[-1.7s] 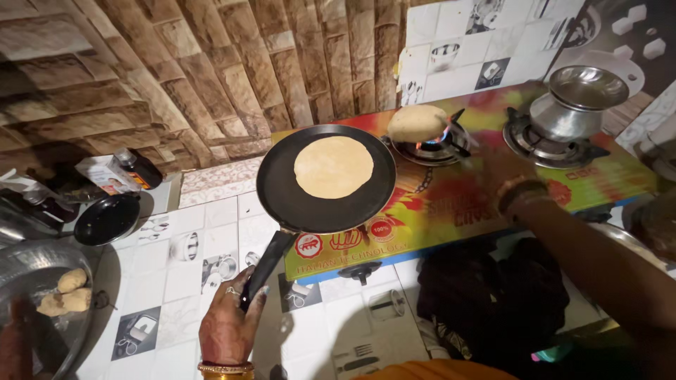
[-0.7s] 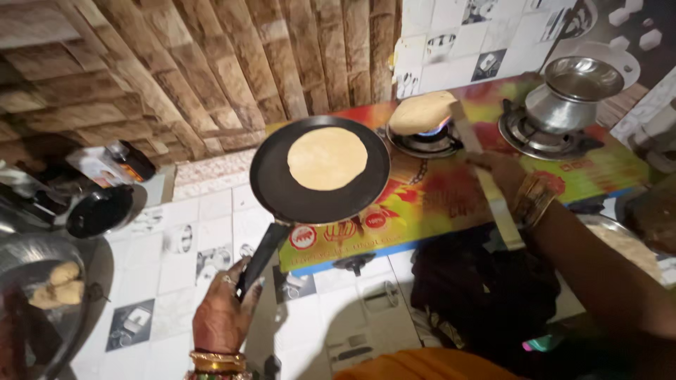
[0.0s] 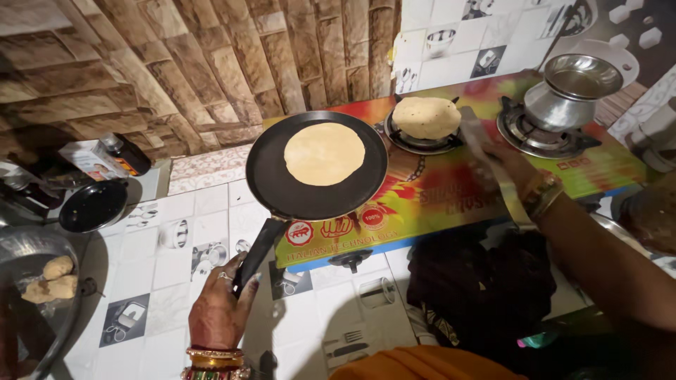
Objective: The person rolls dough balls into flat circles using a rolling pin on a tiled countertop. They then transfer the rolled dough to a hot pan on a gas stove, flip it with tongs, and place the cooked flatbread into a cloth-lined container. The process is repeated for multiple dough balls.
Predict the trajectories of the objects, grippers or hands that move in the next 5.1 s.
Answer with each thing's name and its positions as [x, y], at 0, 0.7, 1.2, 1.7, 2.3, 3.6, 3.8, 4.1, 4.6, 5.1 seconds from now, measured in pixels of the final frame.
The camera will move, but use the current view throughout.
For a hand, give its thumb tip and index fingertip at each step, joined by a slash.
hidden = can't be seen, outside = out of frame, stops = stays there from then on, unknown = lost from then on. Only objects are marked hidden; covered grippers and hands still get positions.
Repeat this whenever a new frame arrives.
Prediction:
black flat pan with handle: [317, 166] [313, 169] [315, 169] [313, 168] [313, 170] [312, 167] [309, 166] [307, 170] [404, 138] [408, 138]
flat raw dough circle: [324, 153] [321, 157] [323, 156] [321, 156] [323, 157] [312, 159] [310, 157] [310, 162] [390, 134] [400, 129]
puffed brown-spotted flatbread: [427, 117] [419, 118] [419, 120] [420, 105] [418, 123] [419, 119] [420, 116] [431, 94] [602, 169] outside
long metal tongs: [500, 174] [477, 145] [513, 155] [537, 135] [497, 168] [516, 159] [504, 151] [516, 120] outside outside
left hand: [254, 280]/[241, 256] [253, 281]/[241, 258] [253, 284]/[242, 262] [253, 282]/[241, 259] [257, 284]/[243, 257] [241, 271]/[235, 254] [234, 267]/[233, 253] [243, 273]/[245, 276] [328, 219]/[329, 212] [362, 209]/[359, 214]
right hand: [485, 146]/[475, 164] [473, 160]/[476, 142] [493, 159]/[508, 141] [515, 139]/[524, 126] [484, 181]/[483, 153] [473, 168]/[480, 139] [477, 157]/[471, 136] [503, 134]/[507, 124] outside outside

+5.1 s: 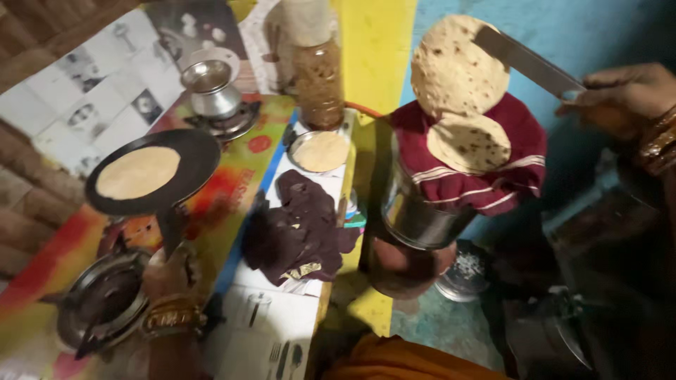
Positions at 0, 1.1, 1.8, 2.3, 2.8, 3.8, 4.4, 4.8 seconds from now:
black flat pan with handle: [153, 172] [163, 153] [167, 153] [166, 152] [165, 151] [156, 159] stops
flat raw dough circle: [137, 172] [136, 158] [145, 149] [156, 149] [161, 149] [160, 156] stops
puffed brown-spotted flatbread: [459, 66] [431, 119] hidden hidden hidden hidden hidden hidden
long metal tongs: [570, 90] [372, 106] [223, 103] [221, 97] [225, 112] [223, 213] [144, 307] [149, 342]
left hand: [184, 246]/[187, 251] [178, 235]/[179, 231] [114, 256]/[88, 266] [117, 278]/[96, 277] [110, 278]/[79, 270] outside outside outside
right hand: [579, 99]/[570, 100] [323, 125]/[316, 105] [223, 128]/[202, 105] [212, 111]/[210, 105] [224, 121]/[201, 118] [241, 204]/[213, 209] outside outside

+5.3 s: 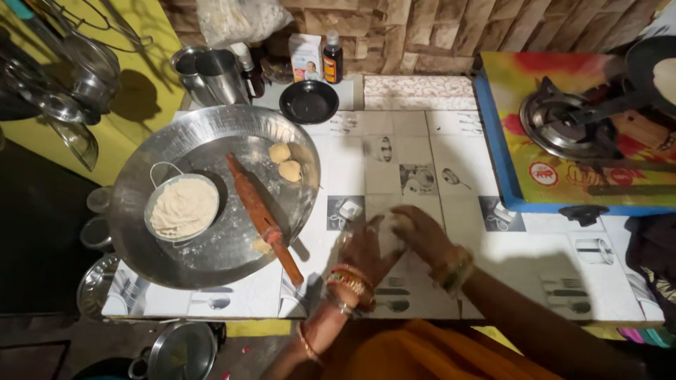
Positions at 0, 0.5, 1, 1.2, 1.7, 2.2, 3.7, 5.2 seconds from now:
small dough ball: [397, 223] [375, 217] hidden hidden hidden hidden [421, 196] [417, 194]
left hand: [404, 244]/[379, 213] [397, 237]/[380, 208] [363, 210]/[353, 183] [354, 196]/[337, 161] [348, 206]/[340, 170] [350, 207]/[344, 176] [350, 206]/[345, 175] [346, 208]/[342, 184]
right hand: [394, 228]/[391, 215] [374, 227]/[366, 205] [376, 198]/[383, 173] [400, 225]/[398, 199] [396, 234]/[390, 212] [391, 235]/[377, 212] [414, 215]/[415, 199] [394, 242]/[413, 194]

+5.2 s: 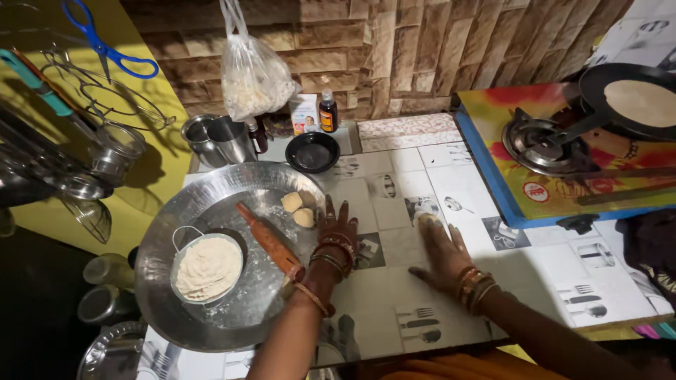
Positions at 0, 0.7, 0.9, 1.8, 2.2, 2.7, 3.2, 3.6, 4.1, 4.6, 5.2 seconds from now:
small dough ball: [426, 221] hidden hidden [295, 221] [206, 267] [211, 262] [216, 258] [212, 266] [213, 260] [208, 256] [204, 257]
left hand: [361, 242]/[353, 220] [358, 243]/[353, 219] [355, 242]/[354, 216] [290, 232]/[285, 222] [216, 273]/[209, 265] [226, 268]/[214, 257] [219, 266]/[213, 258] [220, 271]/[207, 260] [214, 265]/[210, 251] [211, 261]/[209, 247] [218, 270]/[216, 254]
right hand: [413, 269]/[423, 221] [418, 203]/[418, 192] [397, 208]/[405, 186] [383, 208]/[372, 208] [421, 208]/[411, 213] [418, 233]/[412, 236] stops

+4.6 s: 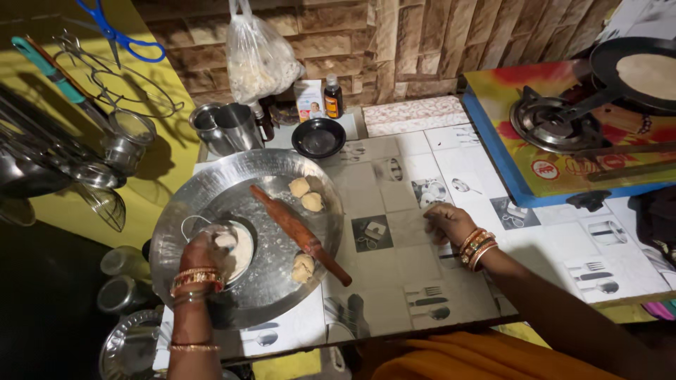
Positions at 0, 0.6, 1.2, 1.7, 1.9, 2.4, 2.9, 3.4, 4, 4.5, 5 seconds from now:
flat raw dough circle: [647, 76] [647, 76] [647, 76] [647, 76] [647, 76] [647, 76] [664, 67] outside outside outside hidden
small dough ball: [224, 242] [221, 243] [225, 241] [279, 209] [395, 212] [446, 221] [464, 221] [464, 221] [464, 221] [452, 227] [454, 255]
reddish wooden rolling pin: [297, 231] [297, 231] [297, 231] [297, 231] [297, 231] [297, 231] [297, 231] [297, 231] [297, 231] [309, 246] [322, 237]
left hand: [226, 248]/[224, 234] [234, 256]/[231, 241] [224, 244]/[221, 241] [262, 210]/[271, 205] [382, 212]/[377, 196] [436, 239]/[433, 230] [450, 222]/[439, 216] [441, 220]/[429, 214] [357, 271]/[342, 270] [330, 303]/[329, 301] [361, 290]/[359, 281]
right hand: [431, 214]/[428, 219] [431, 213]/[427, 217] [429, 215]/[426, 218] [424, 212]/[421, 215] [444, 205]/[438, 208] [650, 122]/[630, 125] outside outside [663, 98]/[652, 92] [460, 238]/[451, 214] [469, 272]/[447, 241]

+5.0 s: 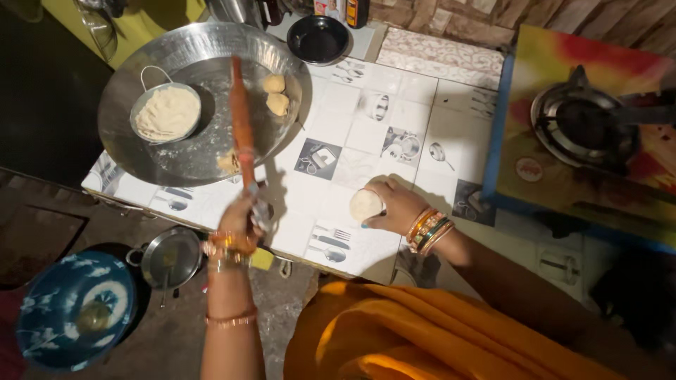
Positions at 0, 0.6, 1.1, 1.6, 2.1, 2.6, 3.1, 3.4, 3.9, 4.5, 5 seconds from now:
small dough ball: [367, 205] [348, 195] [342, 196] [352, 213] [368, 221] [362, 218] [363, 221] [364, 220] [355, 214] [354, 209] [352, 216]
reddish wooden rolling pin: [242, 127] [359, 220] [330, 187] [368, 242] [380, 246] [361, 224] [360, 217] [356, 217] [354, 222] [351, 212] [353, 228]
left hand: [257, 193]/[264, 185] [312, 254]/[294, 243] [282, 199]/[248, 167] [338, 279]/[317, 271] [344, 288]/[319, 282] [305, 244]/[295, 238] [296, 239]/[285, 229] [298, 231]/[285, 219] [297, 243]/[286, 236] [290, 230]/[281, 222] [296, 244]/[267, 219]
right hand: [367, 226]/[368, 189] [393, 167]/[391, 147] [352, 130]/[357, 110] [346, 205]/[333, 184] [410, 190]/[405, 172] [388, 170]/[398, 128] [389, 160]/[403, 130] [380, 152]/[388, 124] [381, 155]/[387, 132] [375, 144]/[381, 127] [379, 173]/[388, 150]

